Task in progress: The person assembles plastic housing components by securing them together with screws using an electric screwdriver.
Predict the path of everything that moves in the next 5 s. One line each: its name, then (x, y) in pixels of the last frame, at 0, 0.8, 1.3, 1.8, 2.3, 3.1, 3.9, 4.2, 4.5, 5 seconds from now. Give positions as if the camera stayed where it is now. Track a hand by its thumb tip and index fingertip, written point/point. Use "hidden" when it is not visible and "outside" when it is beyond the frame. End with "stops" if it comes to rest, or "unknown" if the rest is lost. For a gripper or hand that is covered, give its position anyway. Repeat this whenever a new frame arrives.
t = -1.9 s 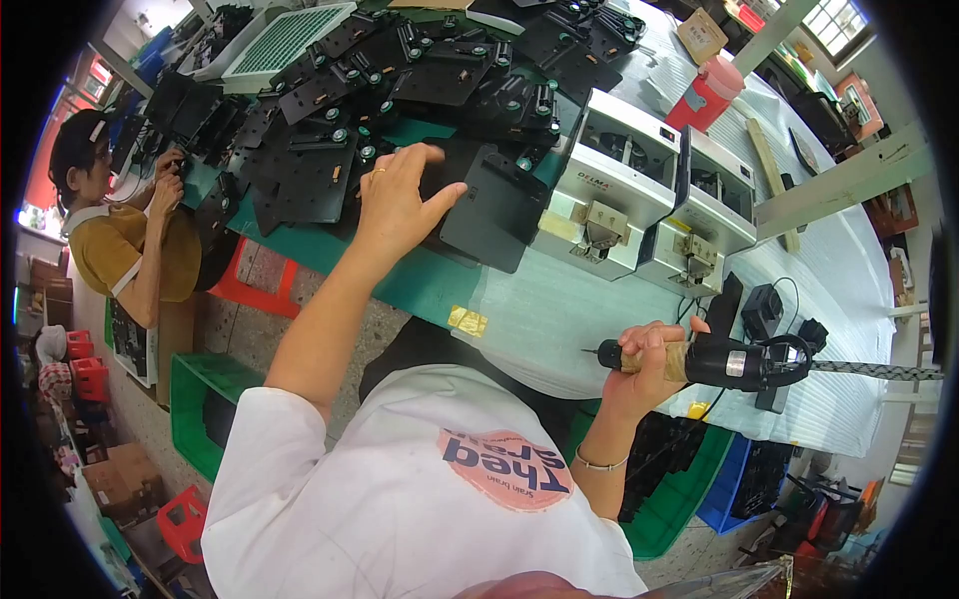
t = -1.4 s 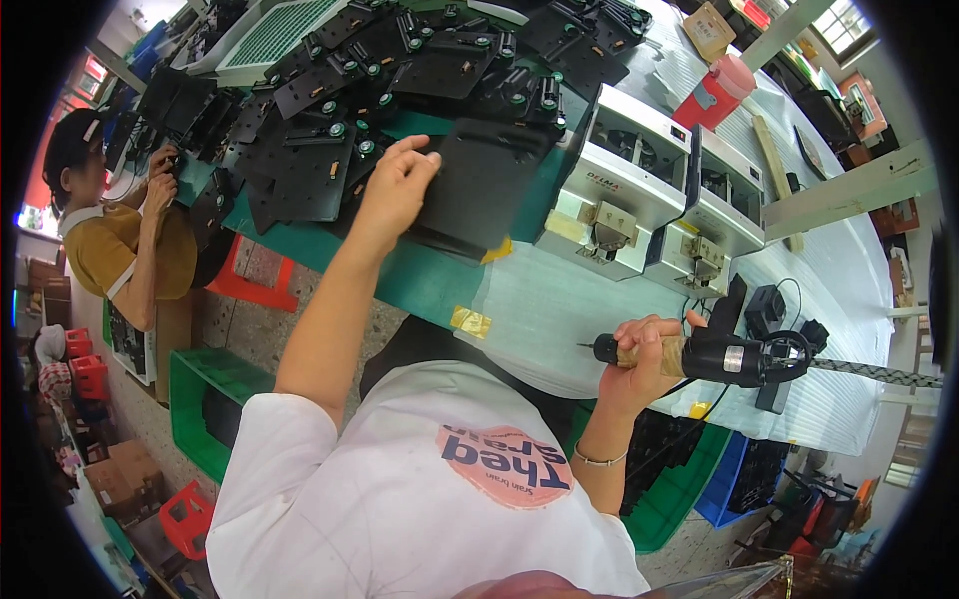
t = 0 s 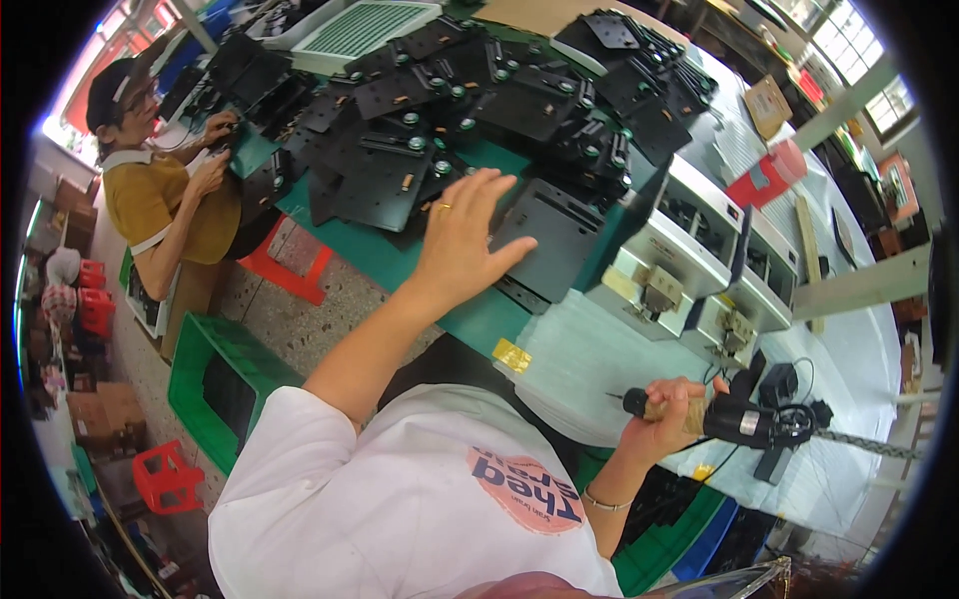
black electric screwdriver with taped grip: (719, 416) (778, 378) (769, 344) (755, 333) (760, 287) (719, 414) (697, 408) (688, 407) (678, 413) (771, 378)
black plastic housing plate: (381, 181) (395, 202) (570, 381) (569, 359) stops
left hand: (525, 248)/(509, 179) (400, 244)/(347, 169) (524, 432)/(579, 381) (522, 396)/(569, 377) (546, 407)/(571, 394) (557, 407)/(592, 404) stops
right hand: (680, 386)/(717, 372) (749, 329)/(808, 316) (728, 295)/(787, 281) (697, 284)/(763, 259) (706, 252)/(754, 224) (681, 388)/(738, 359) (639, 378)/(713, 351) (620, 375)/(688, 360) (621, 382)/(683, 373) (744, 324)/(806, 328)

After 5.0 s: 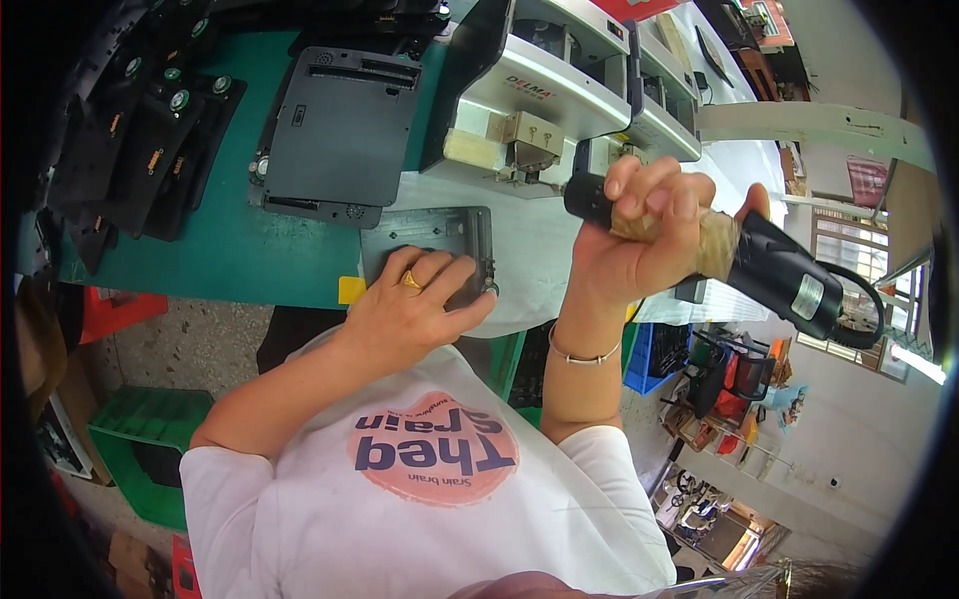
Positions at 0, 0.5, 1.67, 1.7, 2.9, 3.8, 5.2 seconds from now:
black electric screwdriver with taped grip: (722, 247) (710, 218) (657, 331) (652, 332) (616, 347) (635, 328) (736, 213)
right hand: (682, 185)/(750, 180) (659, 155)/(739, 146) (598, 308)/(683, 254) (589, 313)/(673, 260) (540, 313)/(626, 301) (570, 283)/(649, 265) (697, 174)/(754, 168)

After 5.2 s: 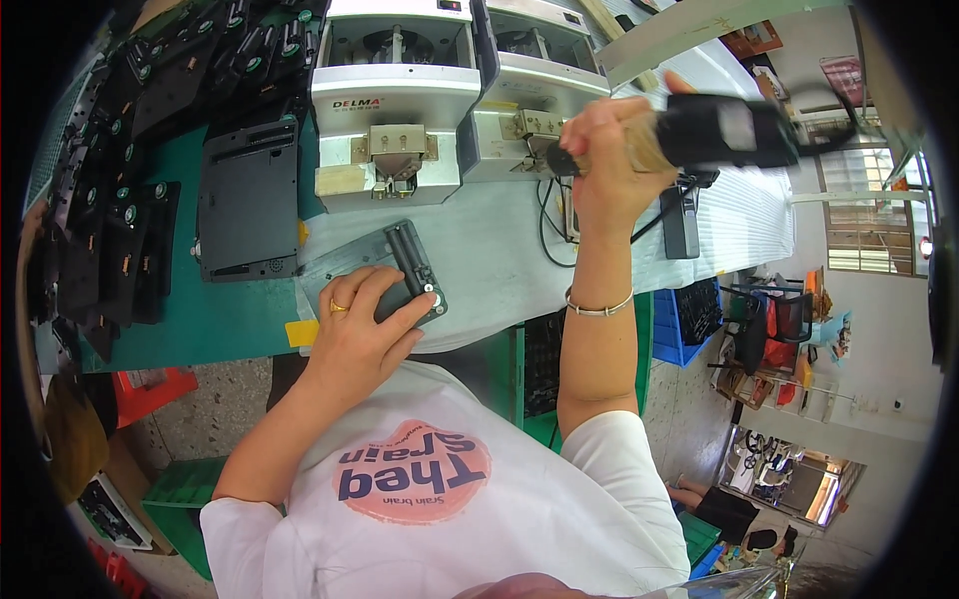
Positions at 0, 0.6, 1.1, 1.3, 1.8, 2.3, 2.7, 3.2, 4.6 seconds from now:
black electric screwdriver with taped grip: (667, 138) (690, 162) (679, 141) (670, 132) (597, 263) (507, 296) (487, 313) (477, 291) (461, 377)
left hand: (409, 337)/(428, 302) (379, 343)/(386, 314) (380, 342)/(387, 309) (378, 349)/(385, 316) (374, 353)/(374, 330) (376, 349)/(390, 329) (373, 351)/(388, 331) (388, 341)/(387, 319) (397, 334)/(388, 324)
right hand: (597, 110)/(672, 78) (624, 117)/(704, 103) (611, 107)/(683, 77) (598, 101)/(671, 62) (518, 264)/(597, 159) (416, 308)/(486, 205) (391, 328)/(447, 234) (382, 294)/(436, 222) (378, 343)/(421, 320)

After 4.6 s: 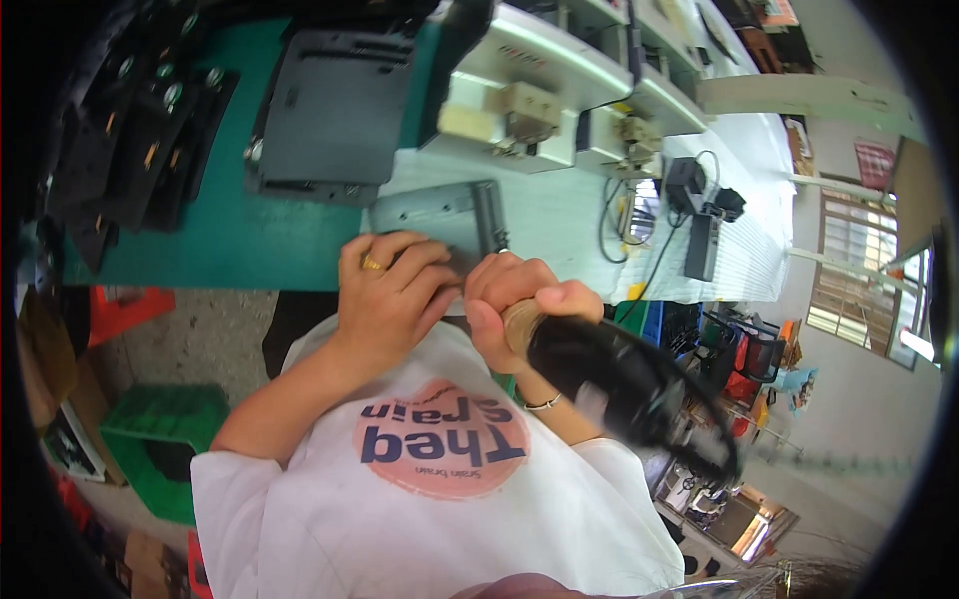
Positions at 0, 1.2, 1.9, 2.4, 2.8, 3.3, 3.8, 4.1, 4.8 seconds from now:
black electric screwdriver with taped grip: (562, 352) (748, 211) (705, 273) (592, 308) (564, 317) (563, 314) (673, 312) (722, 297) (696, 286)
black plastic housing plate: (441, 235) (436, 239) (446, 239) (445, 237) (449, 236) (449, 228) (450, 239) (388, 206) (316, 95)
left hand: (451, 293)/(447, 282) (437, 295)/(440, 283) (429, 305)/(430, 274) (432, 306)/(434, 274) (434, 307)/(436, 275) (434, 303)/(436, 266) (412, 297)/(433, 275) (328, 268)/(340, 245) (348, 157)/(368, 150)
right hand: (464, 303)/(544, 293) (720, 156)/(774, 167) (663, 248)/(734, 196) (504, 293)/(593, 230) (474, 295)/(580, 235) (471, 283)/(560, 260) (640, 284)/(693, 251) (711, 267)/(746, 249) (674, 254)/(714, 234)

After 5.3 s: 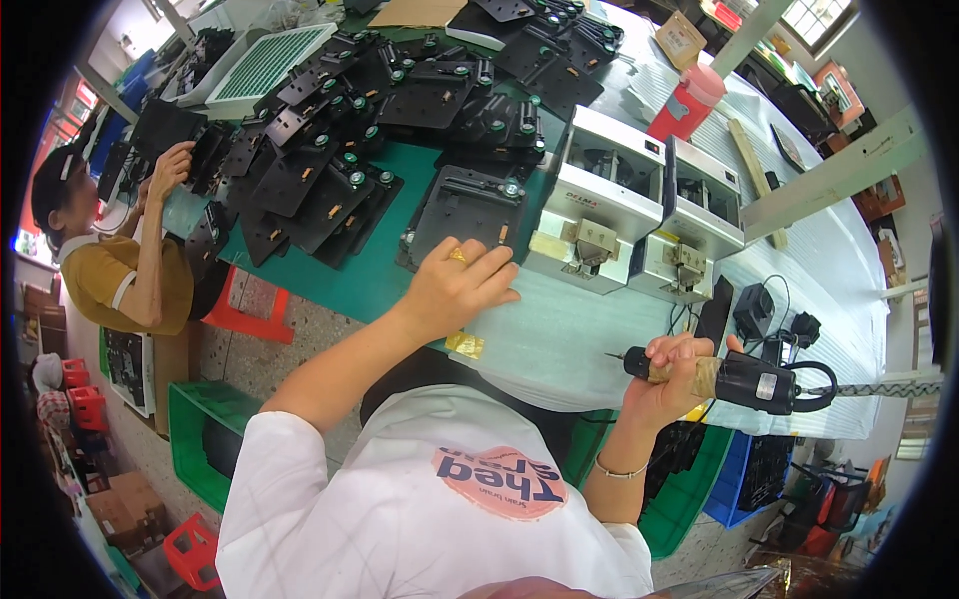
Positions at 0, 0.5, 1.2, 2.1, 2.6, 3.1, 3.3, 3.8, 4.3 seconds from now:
black electric screwdriver with taped grip: (715, 377) (728, 388) (729, 391) (707, 274) (677, 214) (714, 338) (705, 375) (675, 373) (658, 382)
black plastic housing plate: hidden (288, 85) (333, 68) (473, 312) (520, 343) stops
left hand: (506, 293)/(509, 270) (355, 159)/(313, 110) (326, 102)/(307, 64) (423, 384)/(423, 282) (483, 400)/(503, 338) (496, 404)/(515, 360) (529, 415)/(559, 392) (535, 400)/(559, 388) (537, 399)/(558, 388)
right hand: (687, 346)/(734, 330) (703, 360)/(742, 343) (705, 358)/(746, 340) (654, 233)/(720, 210) (605, 206)/(650, 163) (665, 311)/(730, 269) (666, 354)/(731, 313) (624, 351)/(685, 315) (603, 362)/(673, 319)

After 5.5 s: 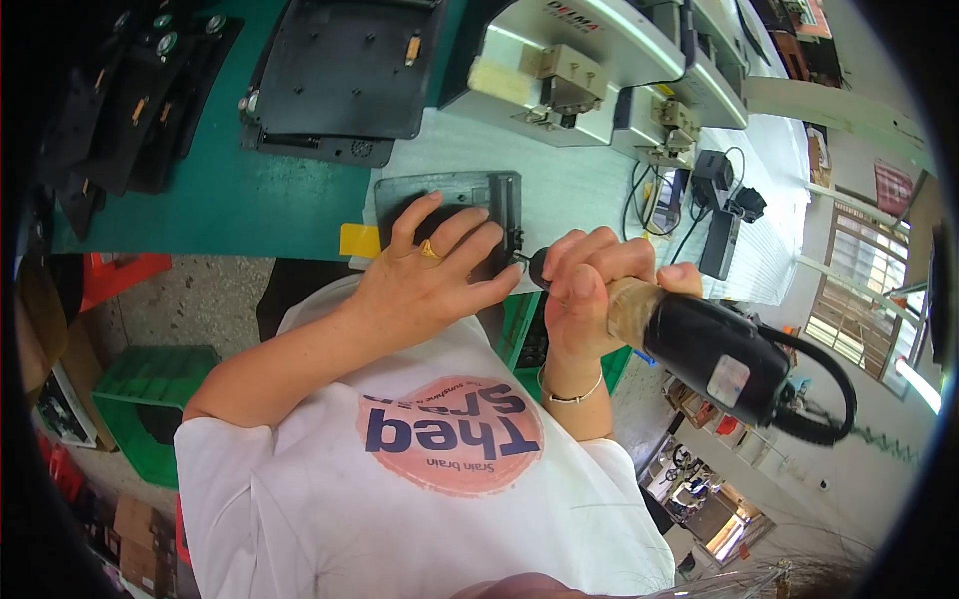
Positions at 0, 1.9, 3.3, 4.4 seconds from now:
black electric screwdriver with taped grip: (659, 322) (703, 310) (673, 338) (670, 333)
right hand: (580, 274)/(675, 271) (641, 282)/(720, 234) (616, 309)/(698, 274) (615, 305)/(697, 271)

